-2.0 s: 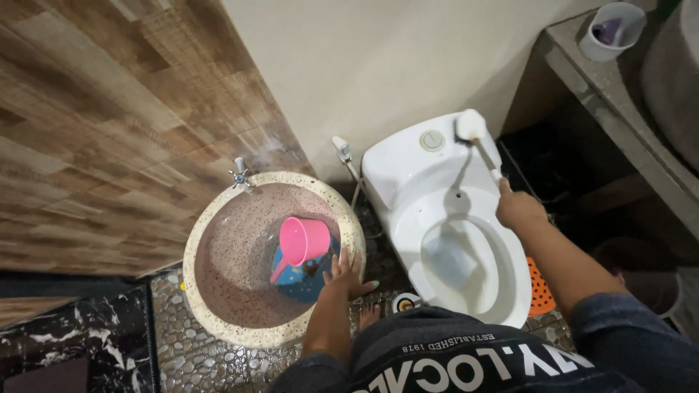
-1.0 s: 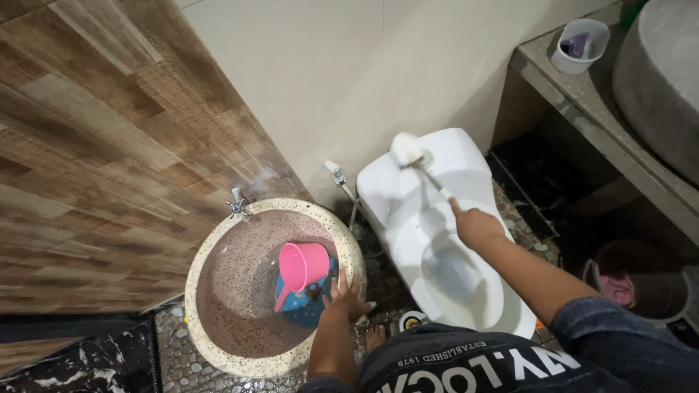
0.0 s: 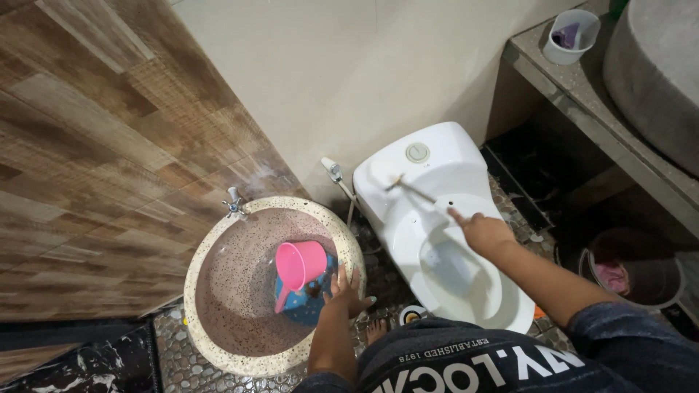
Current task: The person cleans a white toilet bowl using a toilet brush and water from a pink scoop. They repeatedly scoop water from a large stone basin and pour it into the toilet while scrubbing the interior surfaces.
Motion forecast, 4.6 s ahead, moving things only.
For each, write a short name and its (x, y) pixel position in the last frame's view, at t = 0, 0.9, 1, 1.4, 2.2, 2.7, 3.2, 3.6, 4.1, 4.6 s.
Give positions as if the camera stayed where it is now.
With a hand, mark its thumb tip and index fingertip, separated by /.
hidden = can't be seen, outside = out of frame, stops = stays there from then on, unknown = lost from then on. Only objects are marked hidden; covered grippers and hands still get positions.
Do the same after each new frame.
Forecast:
white toilet brush: (415, 191) (458, 172) (457, 166) (456, 162) (436, 161) (437, 158) (430, 169) (420, 179) (406, 184) (406, 176)
right hand: (473, 230)/(454, 211) (483, 214)/(483, 214) (481, 209)/(477, 204) (476, 206)/(472, 199) (457, 206)/(453, 197) (458, 203)/(453, 193) (458, 214)/(455, 205) (446, 217)/(444, 214) (442, 224)/(432, 213) (443, 211)/(425, 196)

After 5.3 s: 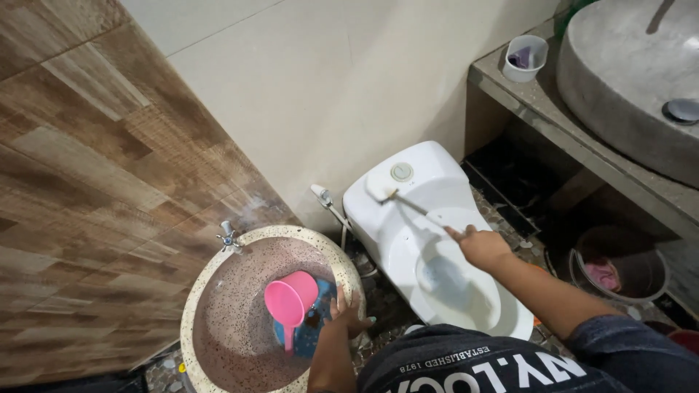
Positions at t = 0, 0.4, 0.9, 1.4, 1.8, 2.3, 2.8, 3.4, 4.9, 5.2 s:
white toilet brush: (412, 205) (422, 201) (461, 196) (465, 184) (464, 168) (439, 177) (446, 196) (480, 200) (442, 206) (459, 202)
left hand: (374, 321)/(356, 290) (373, 321)/(357, 290) (372, 320)/(357, 290) (342, 320)/(358, 294) (337, 328)/(357, 293) (342, 335)/(355, 289) (343, 335)/(357, 288) (347, 329)/(348, 297) (324, 325)/(334, 311) (331, 324)/(344, 317)
right hand: (474, 243)/(447, 225) (481, 243)/(457, 223) (498, 254)/(482, 228) (488, 232)/(474, 207) (485, 204)/(471, 186) (478, 222)/(462, 202) (503, 249)/(479, 225) (496, 243)/(494, 231) (470, 269)/(466, 245) (471, 259)/(467, 235)

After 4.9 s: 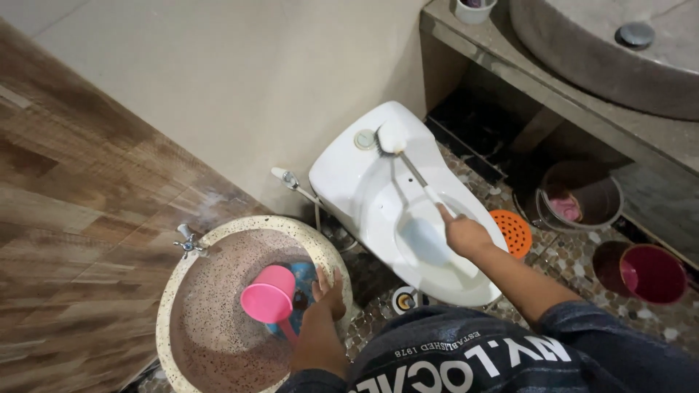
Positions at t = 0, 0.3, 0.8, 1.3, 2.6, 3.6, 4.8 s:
white toilet brush: (414, 170) (430, 163) (400, 171) (384, 176) (376, 164) (427, 148) (412, 146)
left hand: (313, 311)/(321, 294) (319, 309)/(332, 298) (323, 305)/(334, 290) (326, 313)/(337, 273) (333, 305)/(337, 269) (327, 305)/(339, 273) (361, 305)/(388, 280)
right hand: (450, 230)/(443, 206) (450, 219)/(442, 196) (456, 220)/(433, 197) (454, 207)/(423, 193) (437, 182)/(410, 169) (458, 189)/(448, 170) (444, 182)/(439, 165)

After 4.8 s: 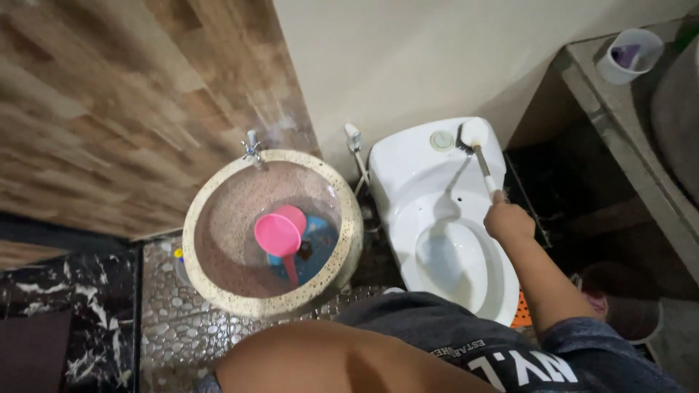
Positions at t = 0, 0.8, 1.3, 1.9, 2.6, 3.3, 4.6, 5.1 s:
white toilet brush: (484, 164) (472, 173) (454, 186) (454, 169) (437, 163) (450, 179) (500, 165) (437, 156)
left hand: (380, 262)/(410, 258) (396, 238)/(402, 210) (368, 250)/(360, 222) (340, 284)/(348, 246) (352, 276)/(349, 249) (341, 272)/(362, 239) (331, 270)/(364, 238) (340, 281)/(365, 237)
right hand: (496, 211)/(498, 194) (490, 222)/(492, 203) (491, 247)/(483, 222) (482, 231)/(472, 202) (469, 215)/(455, 189) (490, 238)/(480, 214) (512, 211)/(510, 196) (481, 201)/(463, 175)

